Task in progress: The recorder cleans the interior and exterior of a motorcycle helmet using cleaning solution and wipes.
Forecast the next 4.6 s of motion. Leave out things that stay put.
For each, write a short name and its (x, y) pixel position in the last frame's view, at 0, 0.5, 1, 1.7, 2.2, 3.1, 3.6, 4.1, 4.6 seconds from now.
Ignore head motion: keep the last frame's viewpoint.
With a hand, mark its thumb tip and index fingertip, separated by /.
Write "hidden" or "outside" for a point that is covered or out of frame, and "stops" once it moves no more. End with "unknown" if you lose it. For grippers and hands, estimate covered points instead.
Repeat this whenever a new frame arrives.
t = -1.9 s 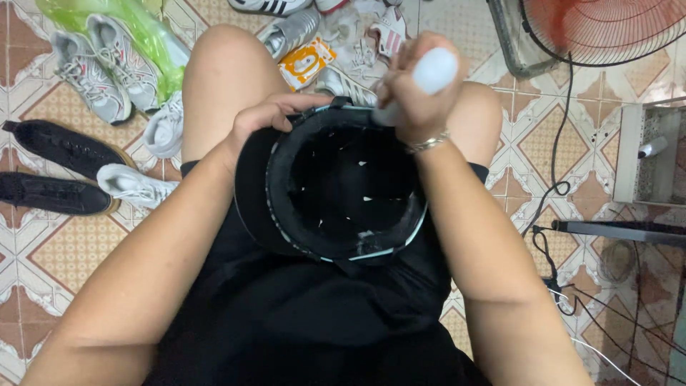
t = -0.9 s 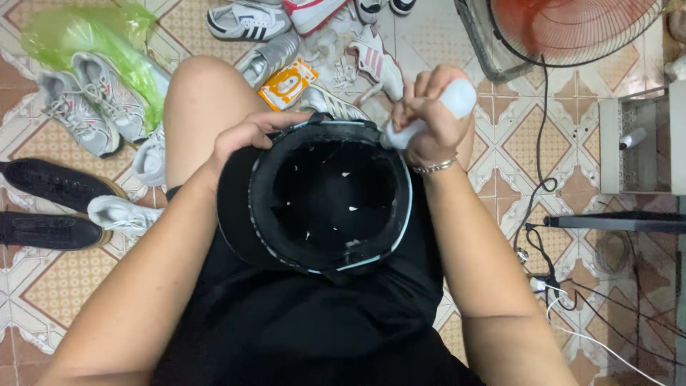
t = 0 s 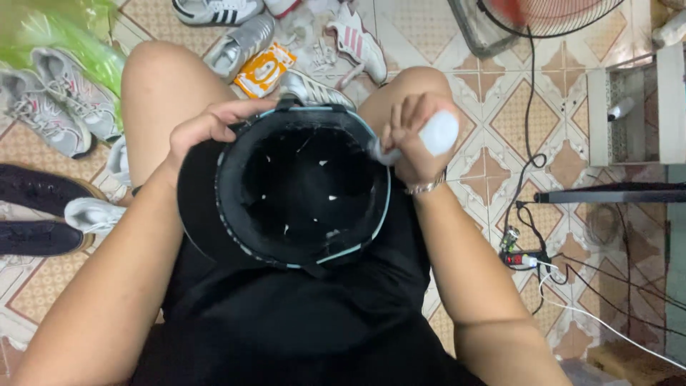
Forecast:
white cleaning solution bottle: (422, 139) (413, 146) (402, 137) (393, 121) (409, 135) (424, 197) (416, 175) (333, 201) (318, 192)
right hand: (379, 119)/(402, 119) (392, 128)/(415, 121) (381, 124)/(408, 120) (365, 116)/(390, 115) (381, 136)/(403, 129) (427, 176)/(426, 175) (389, 193)/(403, 194) (342, 186)/(357, 177) (329, 184)/(345, 176)

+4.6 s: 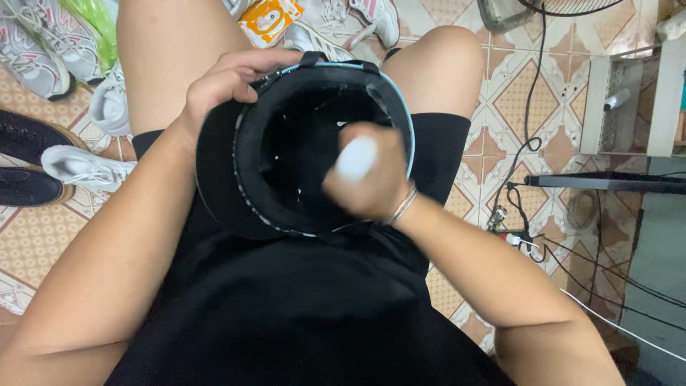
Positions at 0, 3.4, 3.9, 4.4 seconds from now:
black helmet with light blue rim: (308, 150) hidden (244, 135) (290, 128)
white cleaning solution bottle: (355, 163) (309, 68) (309, 68) hidden
orange and white wet wipes pack: hidden (253, 106) (316, 1) outside
right hand: (343, 153)/(362, 146) (261, 101)/(260, 98) (334, 20)/(333, 13) outside

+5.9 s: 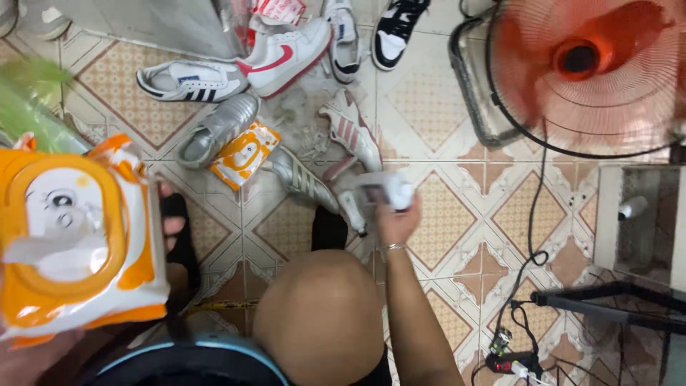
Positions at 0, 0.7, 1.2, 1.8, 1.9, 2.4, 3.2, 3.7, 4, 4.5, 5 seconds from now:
black helmet with light blue rim: (182, 367) (182, 367) (182, 367) (182, 367) (182, 367) (182, 367) (182, 367) (182, 367) (182, 367) (182, 367) outside
white cleaning solution bottle: (381, 193) (445, 243) (445, 243) (445, 243) (445, 243) hidden hidden hidden hidden hidden hidden
orange and white wet wipes pack: (77, 236) (295, 220) (278, 271) (284, 251) (286, 249) (285, 248) (292, 223) (274, 223) (269, 195) hidden hidden
white wet wipe: hidden hidden hidden hidden hidden hidden hidden (308, 258) (417, 380) outside outside
left hand: outside/(54, 169) (243, 214)/(295, 177) (246, 241)/(292, 178) (293, 262)/(309, 192) (300, 266)/(308, 188) (275, 228)/(313, 197) (306, 226)/(299, 177) (278, 210)/(288, 178) (272, 177)/(262, 151) (85, 367)/(159, 243) outside
right hand: (370, 197)/(387, 187) (485, 219)/(541, 213) (296, 310)/(297, 305) (309, 259)/(306, 249) (308, 259)/(311, 237) (326, 265)/(319, 252) (318, 244)/(322, 239) (316, 260)/(326, 256) outside outside outside

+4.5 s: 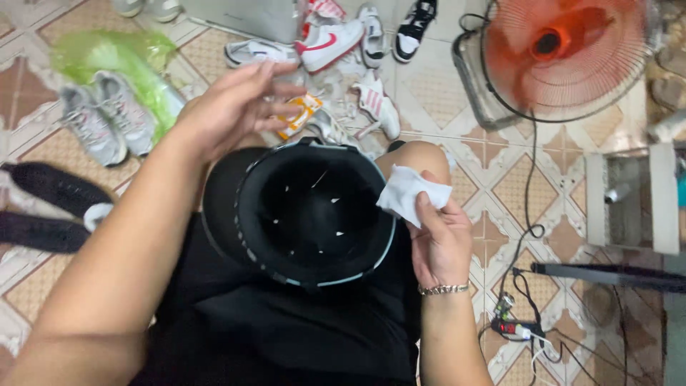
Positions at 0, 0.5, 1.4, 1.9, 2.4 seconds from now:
black helmet with light blue rim: (303, 214) (297, 215) (291, 223) (292, 217) (295, 214)
white wet wipe: (413, 195) (262, 158) (325, 167) (265, 154) (228, 217)
left hand: (271, 72)/(284, 67) (201, 194)/(240, 165) (198, 231)/(240, 155) (205, 231)/(241, 158) (200, 235)/(240, 160)
right hand: (420, 196)/(421, 171) (271, 183)/(260, 156) (336, 173)/(313, 165) (281, 206)/(245, 189) (265, 225)/(229, 210)

